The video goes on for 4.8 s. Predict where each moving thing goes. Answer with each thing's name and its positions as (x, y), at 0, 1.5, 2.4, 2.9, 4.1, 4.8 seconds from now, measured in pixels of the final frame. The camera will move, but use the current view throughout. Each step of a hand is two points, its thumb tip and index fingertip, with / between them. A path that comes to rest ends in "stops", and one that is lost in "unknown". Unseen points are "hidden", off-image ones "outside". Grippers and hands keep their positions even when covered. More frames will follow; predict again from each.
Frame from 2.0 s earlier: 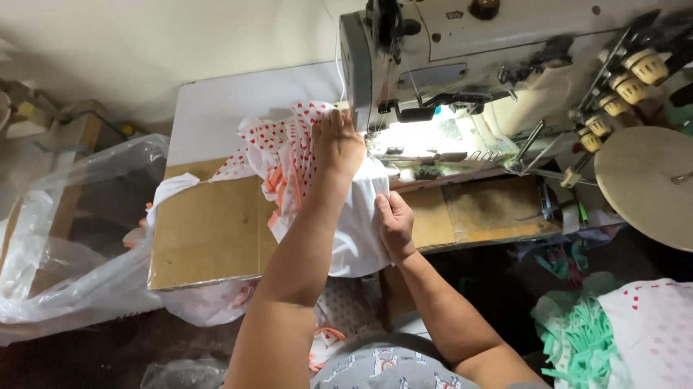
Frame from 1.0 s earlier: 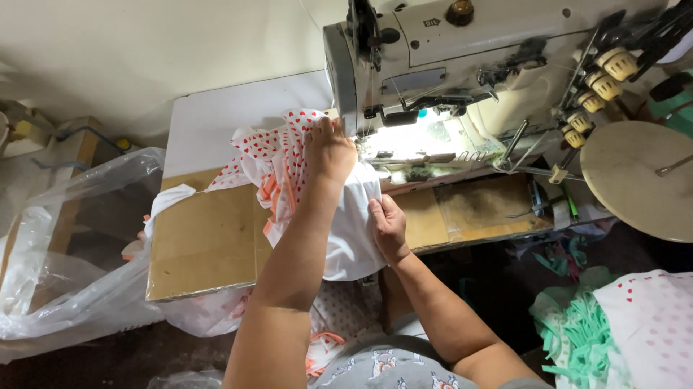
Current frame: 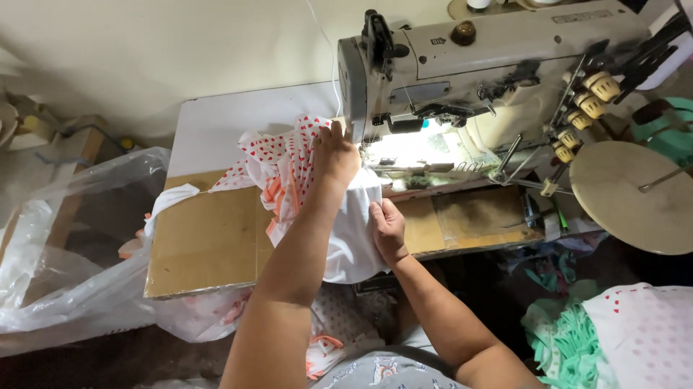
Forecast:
white heart-print underwear with orange trim: (336, 209) (326, 193) (320, 177) (315, 176) (280, 166) (280, 166)
white heart-print underwear with orange trim: hidden hidden hidden (313, 324) (311, 312) (340, 233)
left hand: (349, 147)/(347, 135) (318, 191)/(318, 192) (370, 208)/(370, 189) (354, 218)/(363, 211) (268, 285)/(266, 287) (340, 188)/(339, 187)
right hand: (375, 202)/(371, 212) (370, 198)/(370, 207) (376, 192)/(372, 205) (375, 223)/(370, 225) (358, 299)/(360, 300) (350, 218)/(349, 216)

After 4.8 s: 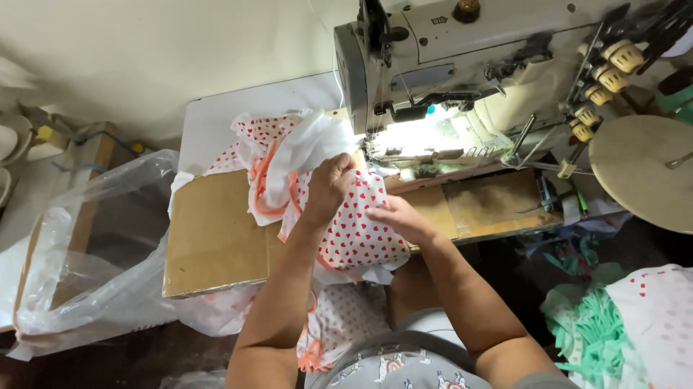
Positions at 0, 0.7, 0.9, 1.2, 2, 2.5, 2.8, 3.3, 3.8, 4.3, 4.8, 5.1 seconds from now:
white heart-print underwear with orange trim: (355, 225) (322, 231) (343, 222) (348, 228) (347, 229) (336, 229) (333, 224) (353, 210) (336, 203) (334, 196) (345, 197) (343, 197)
left hand: (353, 179)/(352, 178) (281, 206)/(284, 186) (341, 189)/(347, 157) (363, 179)/(367, 152) (355, 174)/(369, 170) (369, 187)/(369, 176) (377, 186)/(372, 161) (353, 210)/(347, 195) (295, 203)/(302, 194) (338, 231)/(344, 228) (334, 245)/(341, 239) (325, 236)/(337, 222)
right hand: (365, 209)/(364, 206) (372, 193)/(369, 193) (365, 186)/(360, 175) (368, 188)/(364, 171) (383, 189)/(377, 188) (375, 195)/(372, 204) (382, 186)/(372, 199) (383, 187)/(382, 199) (380, 191)/(378, 202) (380, 185)/(378, 195) stops

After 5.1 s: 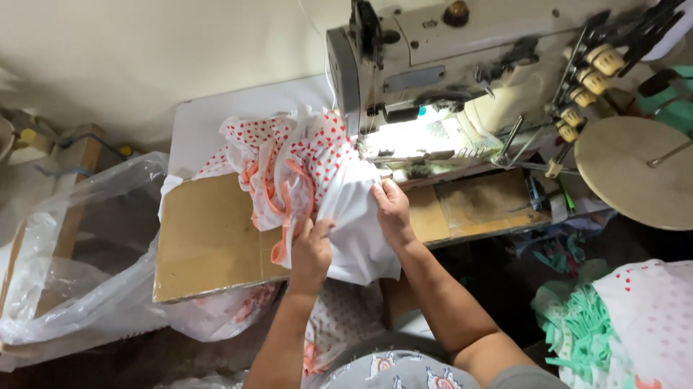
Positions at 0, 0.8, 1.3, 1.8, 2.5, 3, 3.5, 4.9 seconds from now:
white heart-print underwear with orange trim: (260, 162) (260, 162) (260, 162) (238, 144) (116, 230) hidden hidden hidden
white heart-print underwear with orange trim: (336, 200) (334, 184) (320, 169) (247, 200) stops
white heart-print underwear with orange trim: hidden hidden hidden (322, 319) (322, 319) (314, 322) (321, 319) (346, 256)
left hand: (319, 238)/(331, 224) (305, 186)/(319, 173) (367, 195)/(369, 180) (269, 154)/(259, 132) (111, 238)/(96, 229) (287, 345)/(292, 329) (316, 330)/(317, 328) (268, 265)/(267, 255)
right hand: (376, 184)/(376, 195) (376, 187)/(376, 197) (376, 184)/(376, 197) (370, 223)/(364, 221) (327, 243)/(326, 234) (310, 301)/(306, 298) (342, 342)/(335, 334) (391, 222)/(389, 213)

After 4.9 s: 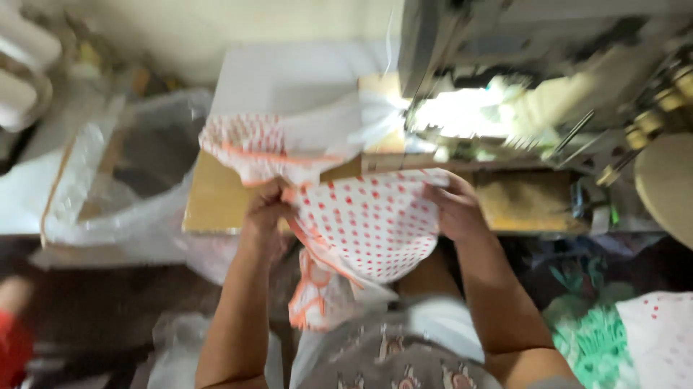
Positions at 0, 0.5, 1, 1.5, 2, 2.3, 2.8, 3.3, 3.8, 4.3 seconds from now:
white heart-print underwear with orange trim: (368, 221) (365, 199) (371, 200) (373, 203) (367, 195) (377, 190) (371, 184) (373, 182) (372, 178) (369, 175)
left hand: (295, 211)/(296, 202) (377, 145)/(390, 131) (392, 145)/(400, 131) (400, 137)/(409, 142) (414, 162)/(409, 135) (406, 153)/(401, 121) (332, 190)/(347, 181) (344, 207)/(351, 206) (362, 158)/(367, 156) (345, 200)/(363, 192)
right hand: (422, 194)/(423, 185) (405, 161)/(402, 162) (406, 166)/(413, 152) (409, 164)/(406, 172) (421, 163)/(410, 172) (420, 159)/(417, 170) (408, 169)/(406, 178) (412, 166)/(407, 175) stops

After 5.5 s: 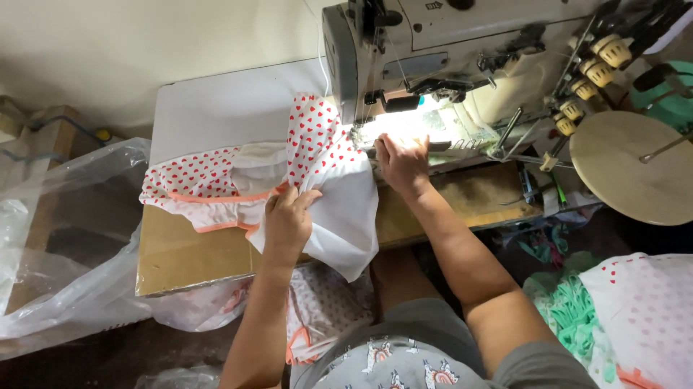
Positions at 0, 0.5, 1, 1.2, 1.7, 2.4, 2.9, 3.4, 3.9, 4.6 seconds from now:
white heart-print underwear with orange trim: (330, 189) (332, 191) (331, 191) (331, 193) (330, 189) (333, 191) (346, 192) stops
left hand: (300, 204)/(318, 195) (310, 203)/(323, 197) (297, 224)/(318, 219) (297, 235)/(312, 235) (298, 233)/(309, 228) (301, 248)/(302, 251) (340, 128)/(342, 117) (340, 131)/(337, 115) (336, 134)/(336, 120) (340, 120)/(341, 109)
right hand: (379, 142)/(378, 144) (377, 143)/(378, 143) (380, 185)/(383, 180) (377, 182)/(371, 183) (369, 182)/(367, 188) (377, 196)/(380, 183) (462, 179)/(467, 158) unknown

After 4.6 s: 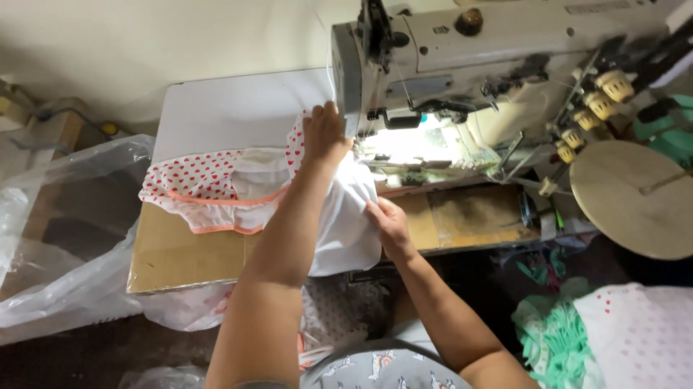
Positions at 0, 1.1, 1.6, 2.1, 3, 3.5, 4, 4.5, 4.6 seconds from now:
white heart-print underwear with orange trim: (339, 200) (334, 199) (334, 191) (326, 179) (314, 166) (303, 165) (302, 162) (297, 156) (297, 156)
sewing machine front cover: (422, 173) (422, 173) (422, 173) (422, 173) (422, 173) (422, 173) (418, 187) (420, 213) (420, 213)
left hand: (340, 131)/(341, 120) (313, 245)/(328, 220) (305, 214)/(317, 194) (347, 187)/(350, 170) (319, 193)/(315, 169) (271, 201)/(263, 182) (291, 214)/(285, 195) (281, 206)/(274, 190) (281, 207)/(274, 190)
right hand: (369, 203)/(365, 207) (374, 209)/(371, 213) (369, 198)/(367, 207) (369, 192)/(370, 203) (380, 214)/(374, 217) (387, 192)/(385, 199) (389, 184)/(394, 190) (391, 223)/(393, 216) (392, 223)/(393, 217)

